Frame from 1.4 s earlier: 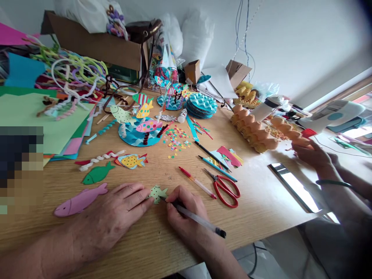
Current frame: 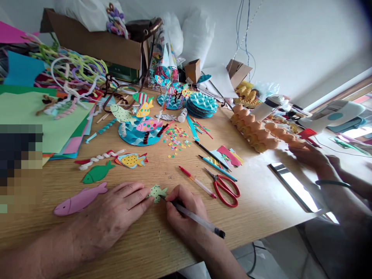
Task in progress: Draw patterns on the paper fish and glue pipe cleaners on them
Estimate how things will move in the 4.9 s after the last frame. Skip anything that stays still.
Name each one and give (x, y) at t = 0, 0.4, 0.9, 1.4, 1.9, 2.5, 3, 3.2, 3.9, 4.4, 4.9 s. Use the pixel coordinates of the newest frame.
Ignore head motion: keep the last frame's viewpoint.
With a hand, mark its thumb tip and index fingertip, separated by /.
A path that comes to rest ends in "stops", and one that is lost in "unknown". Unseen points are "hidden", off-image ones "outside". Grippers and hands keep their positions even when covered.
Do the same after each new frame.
black pen with clear barrel: (192, 216) (193, 216) (192, 216) (192, 216) (222, 232) (216, 178) (201, 171) (209, 184) stops
red pen with clear barrel: (196, 181) (196, 181) (196, 181) (196, 181) (196, 181) (196, 181) (196, 181) (194, 183) (237, 222) (190, 207) (185, 209)
left hand: (130, 204)/(153, 200) (132, 204)/(153, 201) (130, 204)/(153, 201) (131, 203)/(154, 200) (128, 202)/(152, 202) (131, 200)/(154, 198) (126, 196)/(147, 198) (125, 193)/(146, 197) (127, 195)/(148, 199) (128, 201)/(150, 203) (129, 202)/(151, 202)
right hand: (172, 204)/(169, 205) (172, 205)/(168, 207) (171, 204)/(168, 207) (172, 205)/(169, 207) (192, 197)/(186, 200) (212, 180)/(201, 173) (201, 176)/(197, 181) (196, 177)/(196, 181) (205, 189)/(200, 180) (170, 196)/(170, 198) (169, 200)/(168, 205)

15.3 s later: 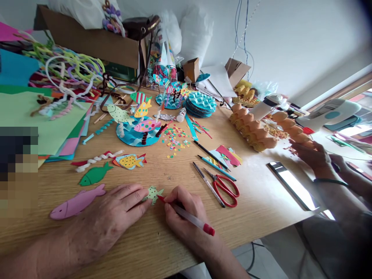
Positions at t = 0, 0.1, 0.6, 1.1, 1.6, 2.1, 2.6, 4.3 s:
red pen with clear barrel: (187, 215) (186, 215) (187, 215) (187, 215) (187, 214) (193, 213) (202, 216) (164, 178)
small light green spotted paper fish: (153, 194) (153, 194) (153, 194) (153, 194) (153, 194) (153, 194) (153, 194) (148, 186)
left hand: (128, 204)/(152, 203) (127, 205)/(151, 204) (126, 205)/(152, 204) (128, 205)/(151, 205) (126, 204)/(150, 204) (128, 202)/(150, 203) (129, 194)/(147, 193) (139, 182)/(145, 178)
right hand: (170, 205)/(167, 209) (170, 205)/(167, 209) (170, 205)/(168, 207) (170, 204)/(168, 208) (170, 205)/(168, 208) (173, 201)/(173, 206) (186, 198)/(176, 197) (161, 189)/(159, 189)

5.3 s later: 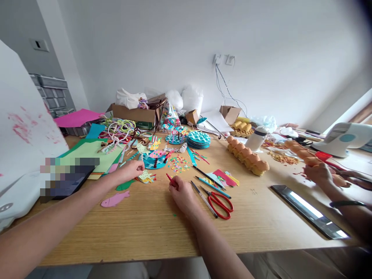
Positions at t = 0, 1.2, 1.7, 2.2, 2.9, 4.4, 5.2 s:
red pen with clear barrel: (173, 182) (172, 185) (172, 185) (176, 177) (190, 197) (188, 195) (189, 198)
dark green paper fish: (124, 185) (124, 185) (124, 185) (136, 189) (159, 197) stops
right hand: (172, 187)/(168, 188) (172, 189)/(169, 192) (172, 189)/(169, 192) (175, 178)/(171, 181) (189, 203)/(184, 199) (190, 201)/(186, 203) (195, 209)/(190, 208)

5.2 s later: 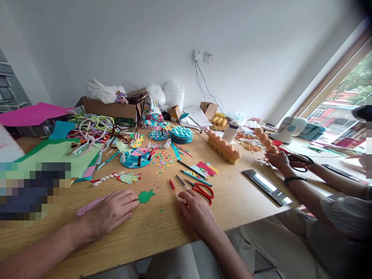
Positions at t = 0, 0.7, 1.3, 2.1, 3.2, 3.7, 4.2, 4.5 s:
red pen with clear barrel: (176, 192) (176, 192) (176, 192) (177, 193) (156, 199) (159, 209) (177, 209) (180, 208)
left hand: (128, 209)/(139, 207) (111, 185)/(114, 191) (89, 211)/(88, 209) (90, 209)/(86, 209) (149, 203)/(151, 200) unknown
right hand: (181, 201)/(176, 201) (183, 202)/(177, 198) (183, 200)/(178, 196) (184, 199)/(180, 194) (159, 208)/(157, 202) (153, 210)/(151, 207) (165, 197)/(160, 195) (172, 197)/(166, 198)

